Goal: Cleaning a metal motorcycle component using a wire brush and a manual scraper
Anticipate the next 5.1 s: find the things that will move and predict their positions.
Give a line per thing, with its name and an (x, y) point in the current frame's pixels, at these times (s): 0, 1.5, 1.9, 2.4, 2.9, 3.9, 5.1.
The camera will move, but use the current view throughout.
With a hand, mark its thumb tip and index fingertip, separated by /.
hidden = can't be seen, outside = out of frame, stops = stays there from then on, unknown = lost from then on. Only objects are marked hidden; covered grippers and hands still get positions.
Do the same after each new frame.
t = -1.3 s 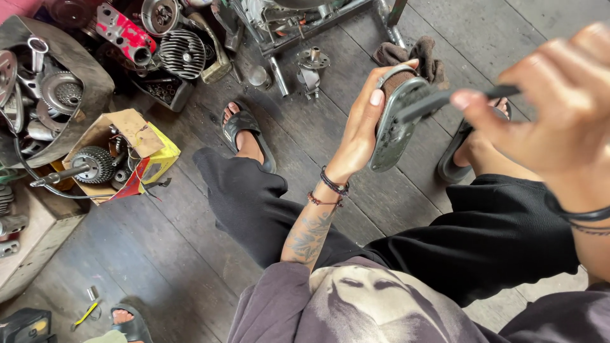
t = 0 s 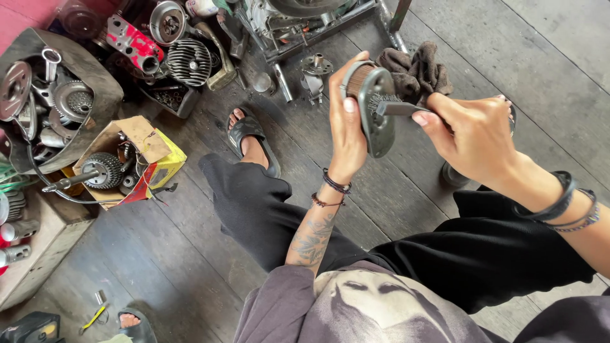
oval metal air filter: (372, 107) (372, 107) (379, 108) (381, 107) (383, 107) (380, 106) (391, 114)
black-handled wire brush: (424, 112) (429, 104) (428, 112) (431, 110) (436, 109) (439, 104) (445, 103)
left hand: (348, 103)/(361, 60) (349, 103)/(359, 64) (356, 105)/(369, 66) (358, 103)/(371, 65) (362, 101)/(374, 63) (356, 102)/(370, 65) (371, 96)/(398, 67)
right hand: (420, 111)/(445, 127) (425, 106)/(457, 120) (422, 112)/(454, 125) (428, 109)/(459, 125) (432, 107)/(459, 122) (435, 103)/(462, 120) (427, 106)/(472, 101)

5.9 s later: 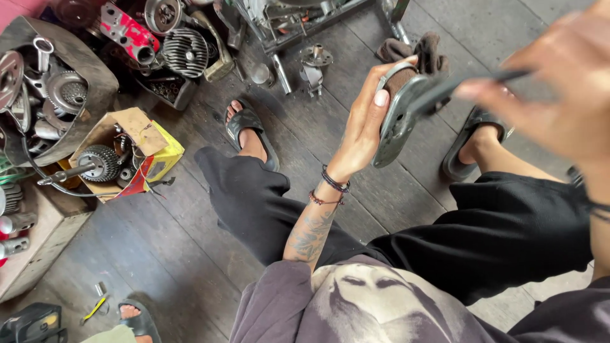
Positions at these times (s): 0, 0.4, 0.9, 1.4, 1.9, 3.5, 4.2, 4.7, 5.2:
oval metal air filter: (398, 112) (402, 114) (402, 115) (404, 112) (404, 115) (408, 117) (408, 118) (368, 43) (372, 16)
black-handled wire brush: (462, 87) (462, 107) (468, 104) (467, 98) (464, 104) (500, 84) (490, 95) outside outside
left hand: (382, 93)/(408, 64) (386, 98)/(412, 69) (388, 99)/(412, 72) (393, 95)/(416, 68) (389, 98)/(416, 71) (398, 94)/(428, 66) (394, 98)/(426, 70) outside outside
right hand: (458, 93)/(516, 73) (429, 117)/(491, 96) (438, 113)/(496, 100) (442, 109)/(503, 94) (442, 115)/(503, 100) (482, 94)/(541, 78) (471, 91)/(530, 77) outside outside

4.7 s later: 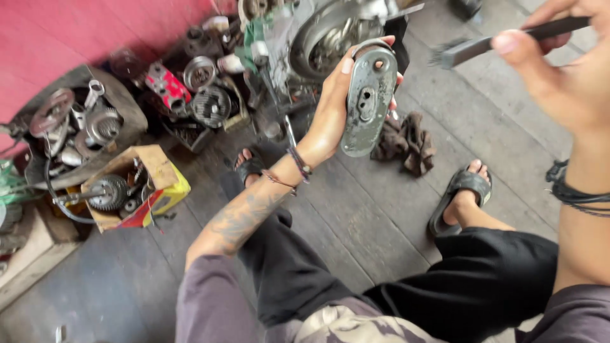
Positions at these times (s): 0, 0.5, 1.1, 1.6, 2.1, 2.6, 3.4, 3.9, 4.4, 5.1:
oval metal air filter: (368, 98) (372, 79) (373, 95) (367, 97) (369, 94) (364, 96) (380, 102) (388, 102) (390, 89) (378, 103)
black-handled wire brush: (510, 39) (473, 47) (483, 13) (385, 174) (397, 173) stops
dirty brown rag: (405, 143) (405, 143) (405, 143) (405, 143) (403, 127) (399, 130) (508, 79) (424, 113) (419, 108) (428, 103)
left hand: (352, 64)/(391, 44) (349, 54)/(378, 30) (353, 59)/(390, 42) (347, 61)/(387, 48) (352, 59)/(386, 47) (347, 60)/(383, 48) (366, 66)/(400, 56) (373, 69)/(399, 52) (375, 79)/(393, 52) (366, 67)/(395, 61)
right hand: (500, 33)/(530, 28) (430, 47)/(489, 48) (493, 24)/(482, 42) (401, 171)/(406, 166) (404, 150)/(422, 144) (403, 138)/(409, 142) (574, 44)/(583, 30) (436, 87)/(448, 100) (419, 88)/(421, 99) (455, 87)/(457, 88)

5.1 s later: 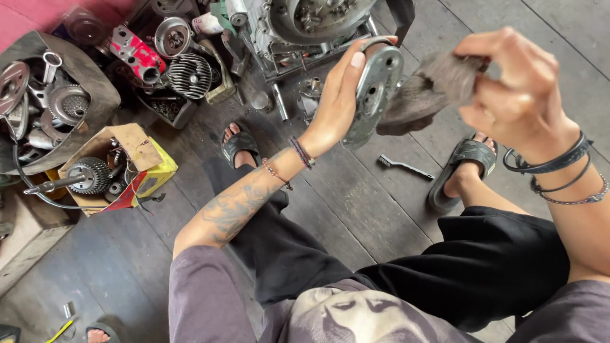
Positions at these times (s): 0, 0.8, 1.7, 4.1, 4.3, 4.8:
oval metal air filter: (375, 91) (379, 86) (378, 101) (329, 85) (341, 92) (358, 97)
black-handled wire brush: (406, 168) (406, 168) (406, 168) (406, 168) (406, 168) (400, 135)
dirty brown rag: (434, 88) (428, 93) (392, 98) hidden (380, 19) (380, 19)
left hand: (359, 52)/(393, 42) (362, 55)/(389, 36) (365, 58)/(400, 45) (302, 46)/(339, 29) (316, 52)/(353, 36) (341, 57)/(377, 43)
right hand: (465, 68)/(468, 69) (437, 64)/(445, 69) (418, 89)/(429, 106) unknown

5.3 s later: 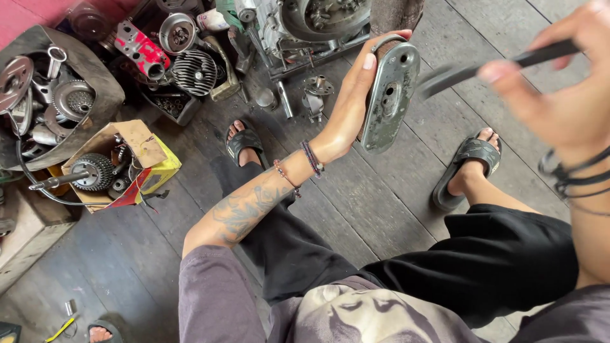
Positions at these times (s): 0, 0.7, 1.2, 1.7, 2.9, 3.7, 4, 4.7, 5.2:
oval metal air filter: (390, 93) (399, 103) (404, 106) (402, 109) (400, 105) (406, 115) stops
black-handled wire brush: (496, 67) (487, 75) (474, 89) (469, 98) (487, 86) (474, 106) (476, 110) (485, 101) (475, 106)
left hand: (374, 53)/(409, 40) (384, 68)/(423, 46) (389, 71)/(434, 40) (391, 74)/(430, 49) (392, 74)/(424, 50) (402, 81)/(438, 62) (404, 85)/(440, 65) (403, 79)/(443, 62) (395, 77)/(434, 59)
right hand: (490, 58)/(538, 50) (468, 82)/(528, 66) (459, 93)/(523, 73) (456, 95)/(525, 80) (486, 78)/(555, 71) (456, 103)/(522, 83) (448, 111)/(513, 95) (472, 101)/(538, 80) (462, 107)/(524, 89)

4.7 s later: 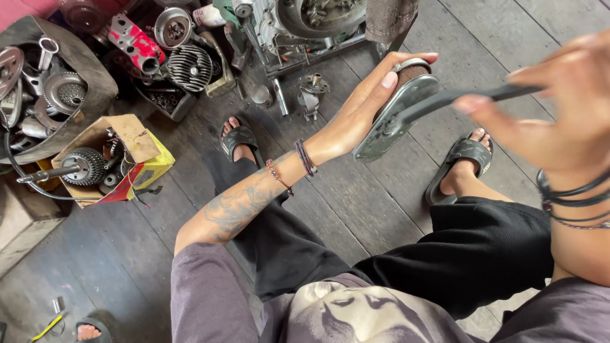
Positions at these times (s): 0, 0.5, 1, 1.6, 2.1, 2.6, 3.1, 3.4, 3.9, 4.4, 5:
oval metal air filter: (397, 111) (395, 110) (395, 110) (398, 111) (388, 103) (370, 84) (379, 94) (377, 94) (371, 89) (374, 90) (375, 93)
black-handled wire brush: (472, 96) (464, 102) (471, 94) (474, 99) (558, 36) (422, 115) (429, 123) (432, 126) (432, 131) (435, 134) (446, 119)
left hand: (393, 75)/(433, 60) (386, 73)/(425, 57) (390, 73)/(426, 57) (384, 75)/(424, 57) (375, 59)/(417, 42) (342, 48)/(377, 20) (358, 57)/(395, 36) (355, 58)/(389, 35) (350, 53)/(385, 30) (353, 53)/(388, 31) (355, 53)/(390, 34)
right hand: (462, 99)/(525, 79) (452, 104)/(512, 87) (459, 97)/(516, 78) (439, 117)/(494, 93) (577, 31)/(562, 33) (430, 125)/(436, 138) (433, 134)/(451, 149) (434, 135)/(448, 153) (437, 138)/(455, 156) (441, 138)/(459, 156) (447, 132)/(461, 150)

